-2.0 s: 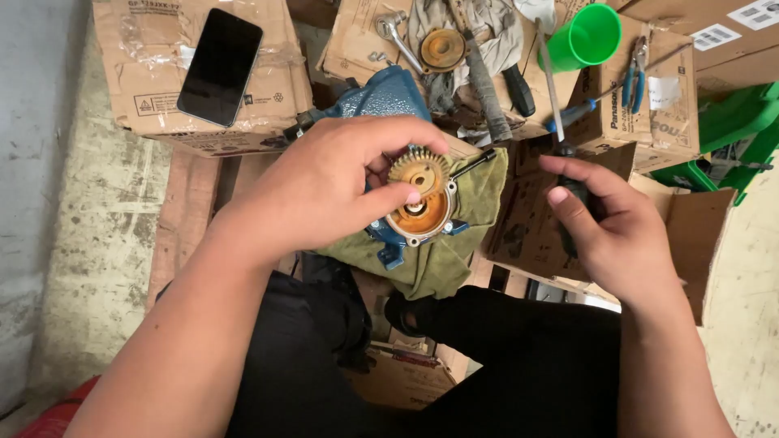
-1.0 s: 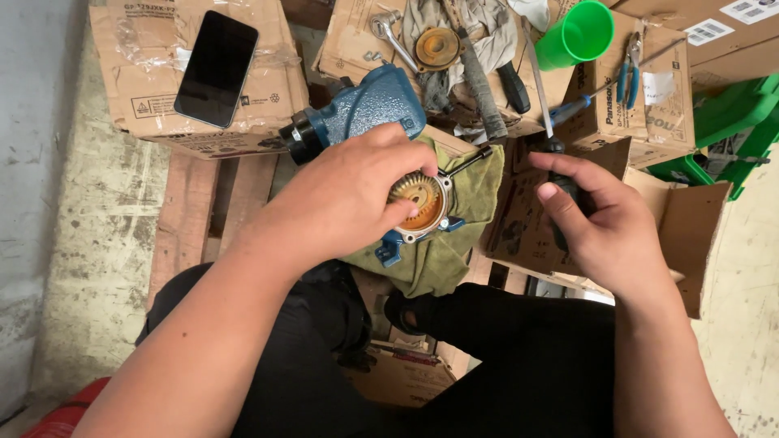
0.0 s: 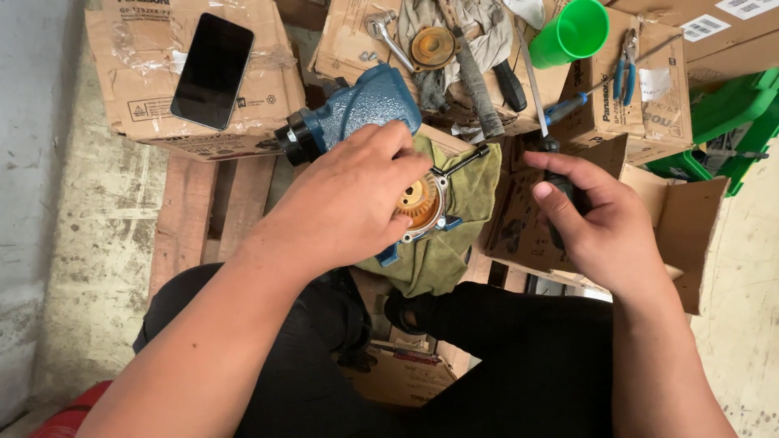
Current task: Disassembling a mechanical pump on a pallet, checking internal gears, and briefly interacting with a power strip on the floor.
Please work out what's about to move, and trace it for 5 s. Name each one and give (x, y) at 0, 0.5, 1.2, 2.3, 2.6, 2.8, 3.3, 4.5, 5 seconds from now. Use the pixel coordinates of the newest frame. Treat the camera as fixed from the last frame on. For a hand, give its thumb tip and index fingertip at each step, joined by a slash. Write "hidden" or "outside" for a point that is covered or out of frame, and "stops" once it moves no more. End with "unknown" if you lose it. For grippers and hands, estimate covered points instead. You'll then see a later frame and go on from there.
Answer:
brass impeller gear: (410, 197) (419, 205) (414, 203) (413, 202) (412, 202) (414, 204) (413, 205) (412, 203) (411, 147)
long black-handled screwdriver: (547, 142) (548, 143) (546, 144) (541, 149) (506, 147) (465, 150) (476, 147) (477, 146) (514, 125)
left hand: (403, 214)/(419, 176) (417, 230)/(426, 187) (405, 229)/(421, 192) (397, 227)/(429, 190) (390, 216)/(436, 188) (390, 211)/(437, 187) (385, 203)/(429, 193) (389, 214)/(431, 188) (388, 145)/(433, 145)
right hand: (539, 188)/(527, 161) (539, 189)/(529, 163) (538, 190)/(528, 162) (534, 199)/(524, 167) (485, 201)/(483, 176) (434, 209)/(441, 191) (437, 203)/(441, 183) (435, 203)/(442, 185) (485, 173)/(475, 163)

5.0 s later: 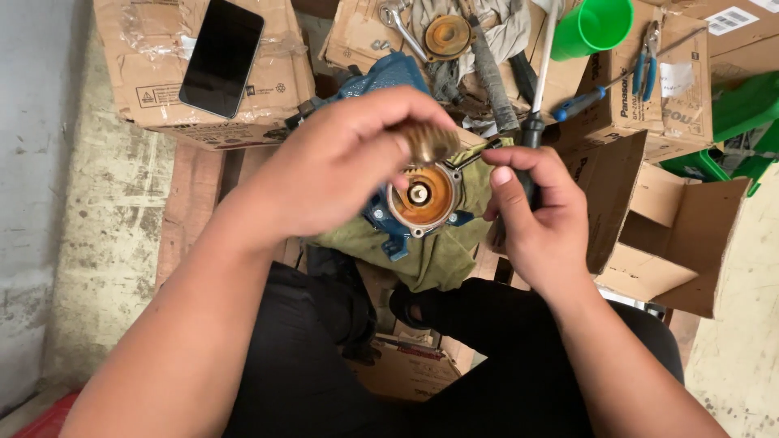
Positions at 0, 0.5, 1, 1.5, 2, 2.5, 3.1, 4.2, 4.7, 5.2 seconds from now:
brass impeller gear: (427, 142) (429, 161) (438, 177) (430, 158) (425, 199) (422, 200) (428, 202) stops
long black-handled screwdriver: (533, 122) (535, 122) (531, 123) (525, 123) (495, 137) (482, 144) stops
left hand: (403, 139)/(449, 141) (417, 153)/(440, 164) (427, 172)/(461, 143) (422, 157)/(438, 143) (421, 214)/(433, 206) (418, 234)/(433, 185) (419, 233)/(436, 191) (426, 218)/(426, 194) (420, 217)/(433, 198) (426, 216)/(436, 191)
right hand: (501, 170)/(491, 160) (498, 173)/(489, 162) (484, 180)/(485, 164) (481, 182)/(482, 164) (458, 195)/(458, 178) (449, 212)/(453, 190) (452, 214)/(457, 189) (448, 204)/(453, 183) stops

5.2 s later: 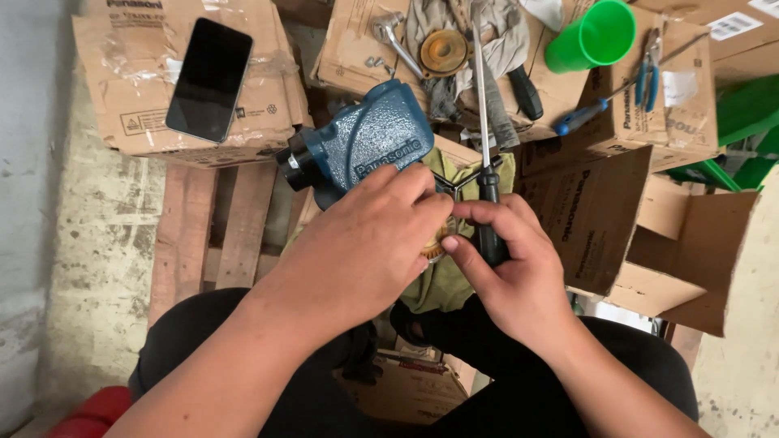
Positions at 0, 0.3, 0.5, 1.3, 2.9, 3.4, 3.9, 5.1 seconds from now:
brass impeller gear: (430, 236) (429, 230) (429, 230) (428, 237) hidden hidden hidden (403, 200)
long black-handled screwdriver: (487, 176) (481, 178) (479, 178) (474, 182) hidden hidden hidden (443, 146)
left hand: (426, 252)/(435, 226) (428, 254)/(427, 226) (426, 254)/(424, 232) (427, 253)/(421, 241) unknown

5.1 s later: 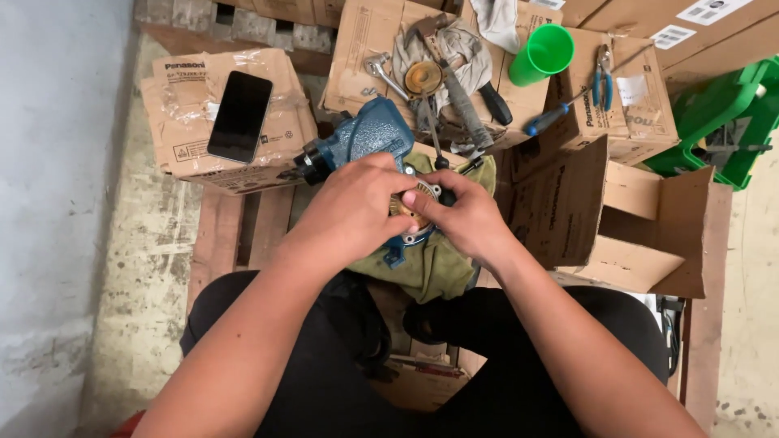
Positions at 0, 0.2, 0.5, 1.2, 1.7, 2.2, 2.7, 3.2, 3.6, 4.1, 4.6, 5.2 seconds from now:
long black-handled screwdriver: (441, 161) (442, 162) (443, 162) (442, 161) (466, 151) (510, 163) (539, 162) (561, 191) (539, 183) (457, 176) (572, 129) (484, 148)
left hand: (410, 227)/(410, 204) (406, 229)/(400, 212) (406, 229)/(397, 218) (408, 237)/(399, 226) (407, 227)/(410, 192) (379, 208)/(400, 165) (348, 140)/(330, 110) (359, 143)/(336, 111) (357, 143)/(334, 111) (354, 142)/(333, 110) (425, 239)/(418, 179) (416, 234)/(414, 188)
right hand: (404, 196)/(414, 178) (401, 199)/(413, 179) (401, 199)/(412, 183) (408, 199)/(420, 183) (462, 166)/(440, 148) (484, 151)/(472, 187) (492, 132)/(475, 192) (505, 153)/(471, 204) (483, 144)/(469, 202) (409, 159)/(391, 199) (533, 105)/(533, 154) (466, 157)/(465, 170)

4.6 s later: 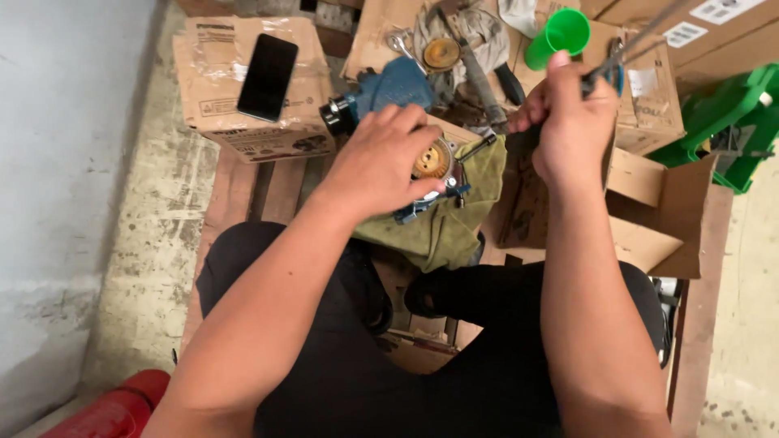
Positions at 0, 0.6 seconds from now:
long black-handled screwdriver: (592, 79) (501, 115)
right hand: (557, 56)/(553, 105) (483, 124)/(482, 137)

